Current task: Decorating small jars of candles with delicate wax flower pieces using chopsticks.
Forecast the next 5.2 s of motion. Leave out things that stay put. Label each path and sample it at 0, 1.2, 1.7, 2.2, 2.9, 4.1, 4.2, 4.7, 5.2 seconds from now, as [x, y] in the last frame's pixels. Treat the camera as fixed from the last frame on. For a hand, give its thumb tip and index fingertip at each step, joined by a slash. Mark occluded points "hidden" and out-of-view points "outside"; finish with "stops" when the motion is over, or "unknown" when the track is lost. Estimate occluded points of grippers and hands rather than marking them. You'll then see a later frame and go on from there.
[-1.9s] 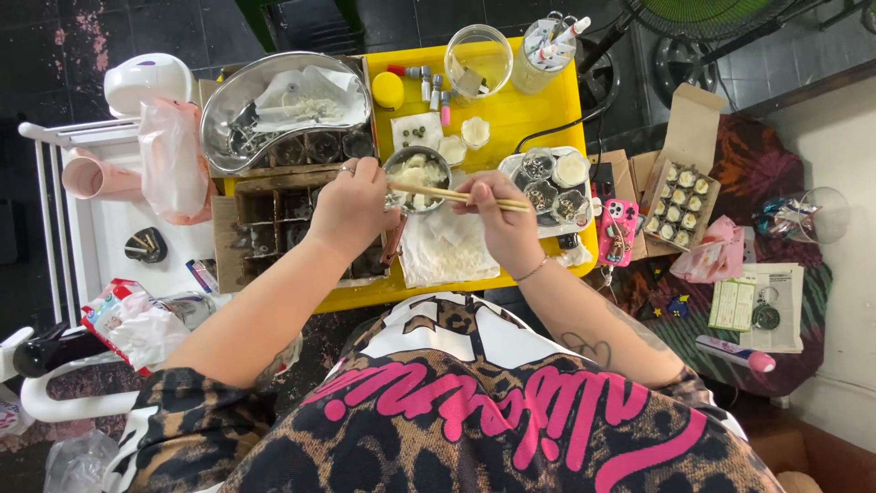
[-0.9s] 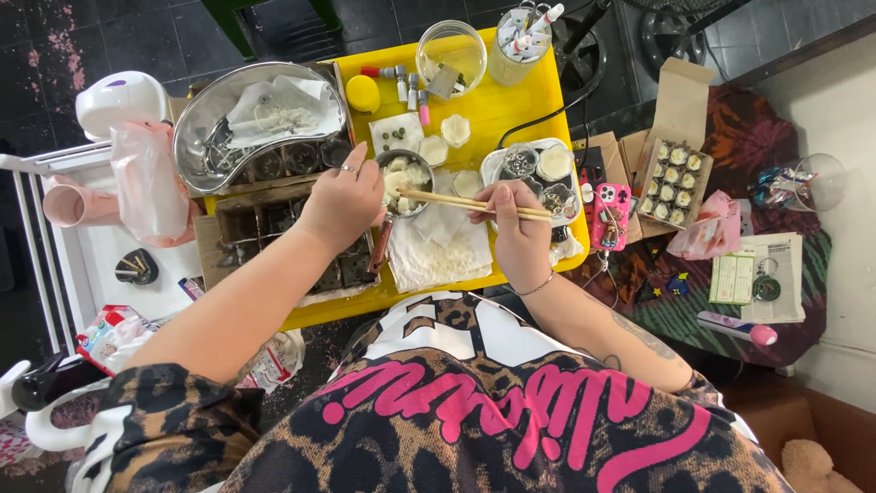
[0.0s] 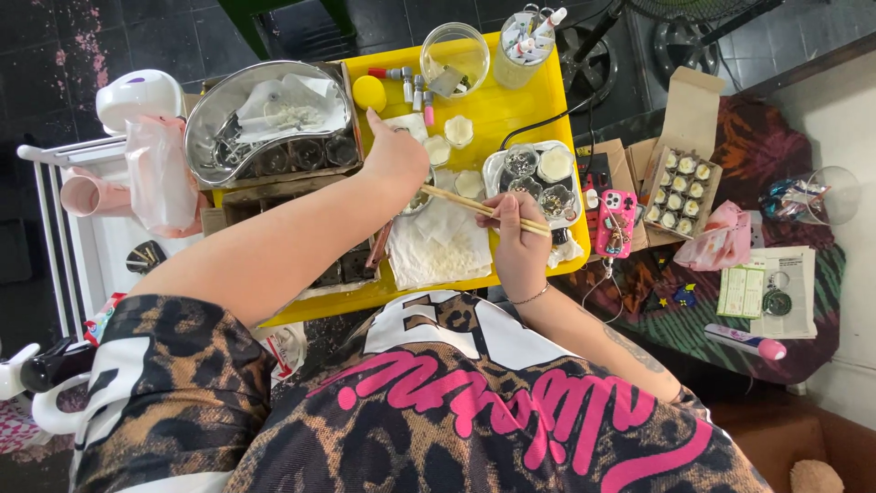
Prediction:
wooden chopsticks: [486, 210] [492, 211] [489, 212] [489, 217] [492, 216] [659, 219] [661, 220] [666, 227] [667, 224]
empty small glass jar: hidden [336, 203] [281, 209] stops
empty small glass jar: [521, 163] [521, 163] [521, 163] [521, 163] [521, 163] [521, 163] [528, 170] [522, 173] [480, 222]
left hand: [392, 184]/[398, 168] [349, 216]/[323, 195] [299, 217]/[266, 201] [299, 221]/[268, 206] [379, 197]/[369, 184] [507, 188]/[528, 150] [506, 189]/[532, 152] [506, 192]/[528, 160] [476, 243]/[482, 202]
right hand: [509, 199]/[491, 206] [520, 202]/[504, 215] [520, 202]/[506, 215] [523, 208]/[509, 221] [509, 219]/[498, 230] [720, 233]/[691, 238] [721, 233]/[693, 236] [725, 241]/[696, 246] [735, 240]/[705, 245]

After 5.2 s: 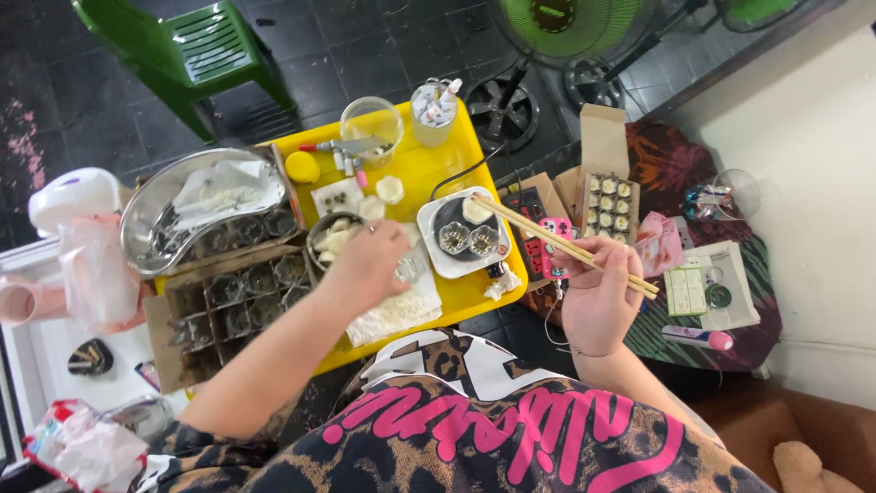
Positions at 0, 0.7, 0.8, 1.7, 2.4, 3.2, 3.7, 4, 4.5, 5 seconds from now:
wooden chopsticks: [564, 245] [494, 296] [463, 304] [404, 272] [422, 273] [396, 304] [371, 297] [366, 299] [361, 297] [355, 290]
empty small glass jar: [404, 267] [394, 294] [389, 297] [392, 292] [397, 289] hidden hidden hidden hidden [388, 292]
empty small glass jar: [453, 240] [453, 240] [453, 240] [453, 240] [453, 240] [453, 240] [434, 233] stops
left hand: [407, 287]/[405, 247] [402, 316]/[376, 282] [397, 316]/[372, 286] [405, 306]/[390, 277] [406, 304]/[387, 280] [399, 313]/[398, 288] [389, 295]/[384, 287] [394, 298]/[389, 280] [389, 291]/[384, 274] [384, 282]/[378, 267]
right hand: [622, 251]/[599, 260] [521, 281]/[507, 292] [480, 290]/[471, 299] [398, 265]/[408, 269] [419, 252]/[424, 267] [383, 315]/[391, 302] [434, 263]/[426, 234] [438, 255]/[424, 214] [447, 249]/[432, 212] [444, 255]/[434, 225]

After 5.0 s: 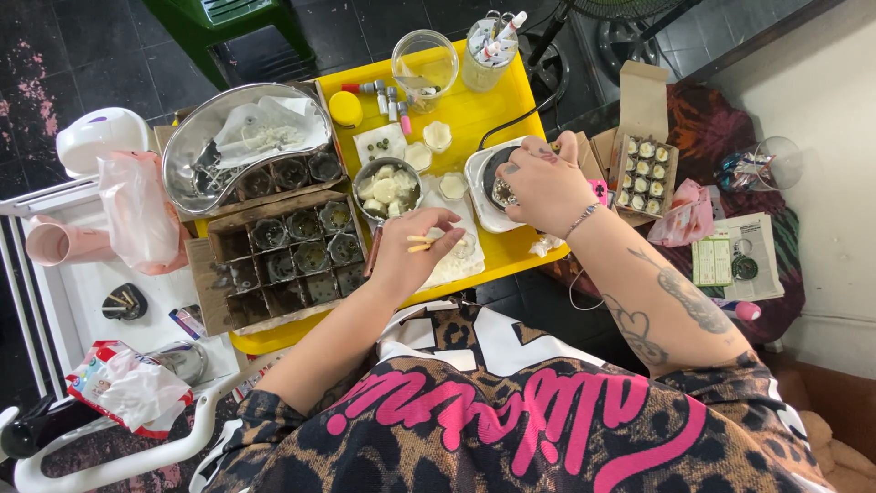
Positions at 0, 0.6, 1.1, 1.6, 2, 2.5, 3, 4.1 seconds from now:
wooden chopsticks: [433, 242] [451, 209] [458, 213] [450, 218] [449, 214] [448, 214] [450, 222] [439, 261]
empty small glass jar: [505, 190] [451, 274] [442, 272] [433, 271] [433, 271] [433, 271] [433, 271] hidden
empty small glass jar: [547, 192] [547, 192] [547, 192] [548, 193] [545, 194] [546, 213] [504, 262] [488, 262]
left hand: [463, 236]/[456, 221] [477, 210]/[468, 199] [481, 209]/[472, 199] [476, 215]/[470, 201] [476, 212]/[468, 199] [476, 211]/[467, 198] [475, 217]/[467, 201] [458, 255]/[452, 248]
right hand: [514, 214]/[506, 182] [466, 294]/[463, 282] [449, 279]/[439, 257] [538, 207]/[564, 178] [533, 215]/[557, 186] [534, 236]/[558, 205] [493, 284]/[510, 252] [461, 202]/[472, 180]

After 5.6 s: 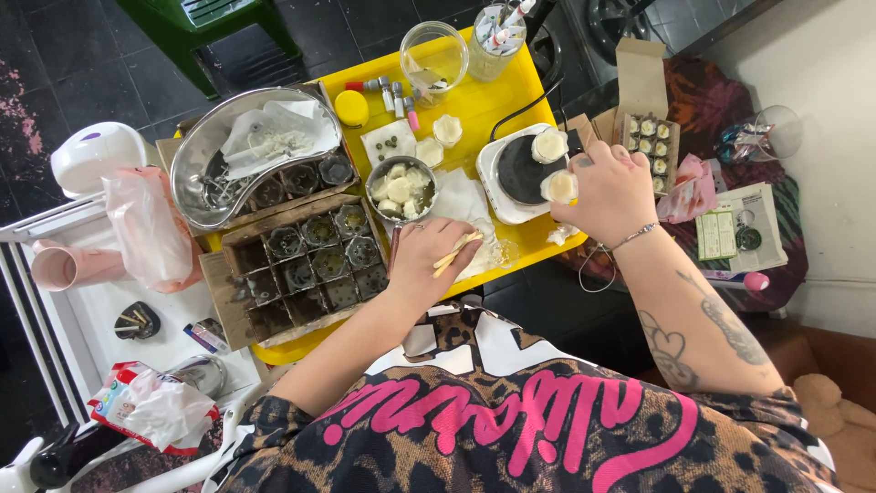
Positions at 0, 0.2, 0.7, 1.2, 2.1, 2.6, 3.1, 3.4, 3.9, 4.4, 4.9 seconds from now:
small jar of white wax: [448, 130] [448, 130] [448, 130] [448, 130] [446, 134] [471, 128] hidden hidden hidden [514, 156] [514, 156]
right hand: [556, 210]/[572, 175] [553, 204]/[571, 174] [553, 198]/[569, 169] [558, 151]/[568, 126] [457, 149]/[448, 124] [477, 144]/[474, 116] [516, 170]/[502, 135] [520, 163]/[503, 132] [481, 166]/[466, 139] [475, 136]/[469, 119] [443, 160]/[416, 145]

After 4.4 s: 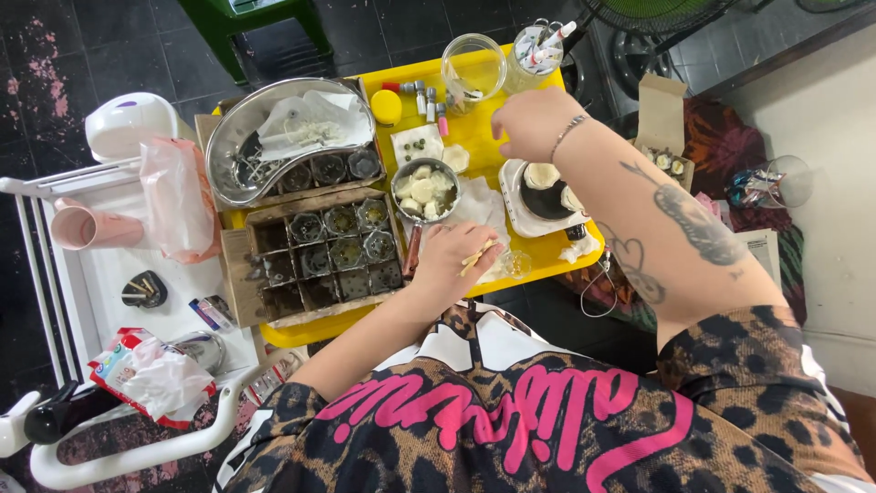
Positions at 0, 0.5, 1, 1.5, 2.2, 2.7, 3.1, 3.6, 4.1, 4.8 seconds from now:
wooden chopsticks: [478, 256] [477, 257] [479, 256] [486, 258] [486, 260] [488, 262] [490, 260] [540, 272] stops
small jar of white wax: [456, 157] [452, 156] [471, 157] [539, 205] [542, 205] [542, 207] [546, 210] [574, 213] stops
left hand: [497, 252]/[494, 243] [496, 254]/[495, 246] [498, 252]/[497, 246] [507, 253]/[507, 244] [506, 254]/[505, 246] [507, 255]/[505, 249] [508, 255]/[507, 248] [540, 272]/[543, 260] [485, 271]/[482, 246] [497, 276]/[498, 246]
right hand: [507, 150]/[502, 133] [469, 170]/[445, 152] [488, 174]/[474, 150] [556, 218]/[537, 207] [557, 215]/[538, 213] [557, 215]/[537, 213] [548, 226]/[531, 197] [522, 311]/[518, 259] [536, 264]/[537, 262] [541, 267]/[539, 264]

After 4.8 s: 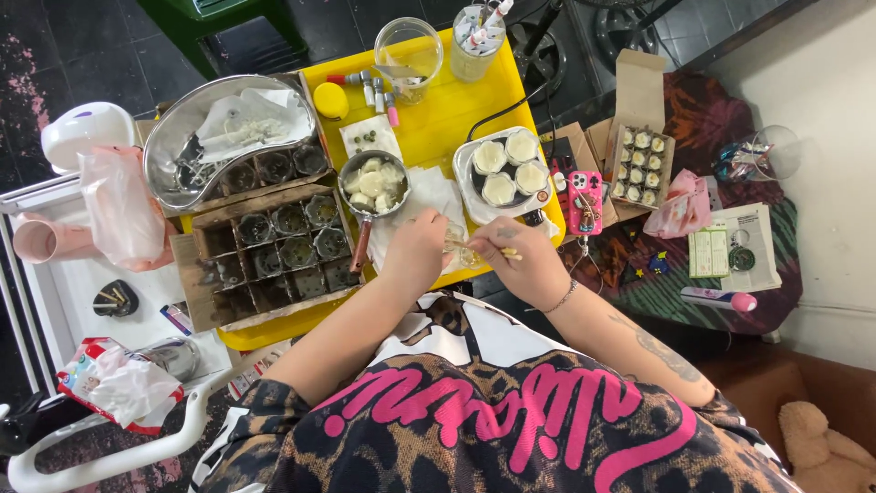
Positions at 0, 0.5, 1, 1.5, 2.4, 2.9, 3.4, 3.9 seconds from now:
wooden chopsticks: [482, 248] [487, 245] [492, 242] [495, 243] [482, 233] [456, 214] [445, 199] [438, 202]
empty small glass jar: hidden hidden hidden hidden [401, 220] [371, 213] [361, 196] [368, 192]
left hand: [448, 258]/[445, 227] [453, 250]/[435, 230] [446, 247]/[438, 216] [452, 244]/[443, 210] [420, 227]/[395, 199] [390, 224]/[366, 198] [368, 215]/[350, 182] [372, 213]/[360, 176]
right hand: [476, 244]/[475, 241] [486, 241]/[483, 238] [492, 239]/[488, 238] [502, 236]/[496, 237] [511, 222]/[495, 227] [491, 190]/[470, 203] [479, 182]/[460, 193] [469, 186]/[449, 198]

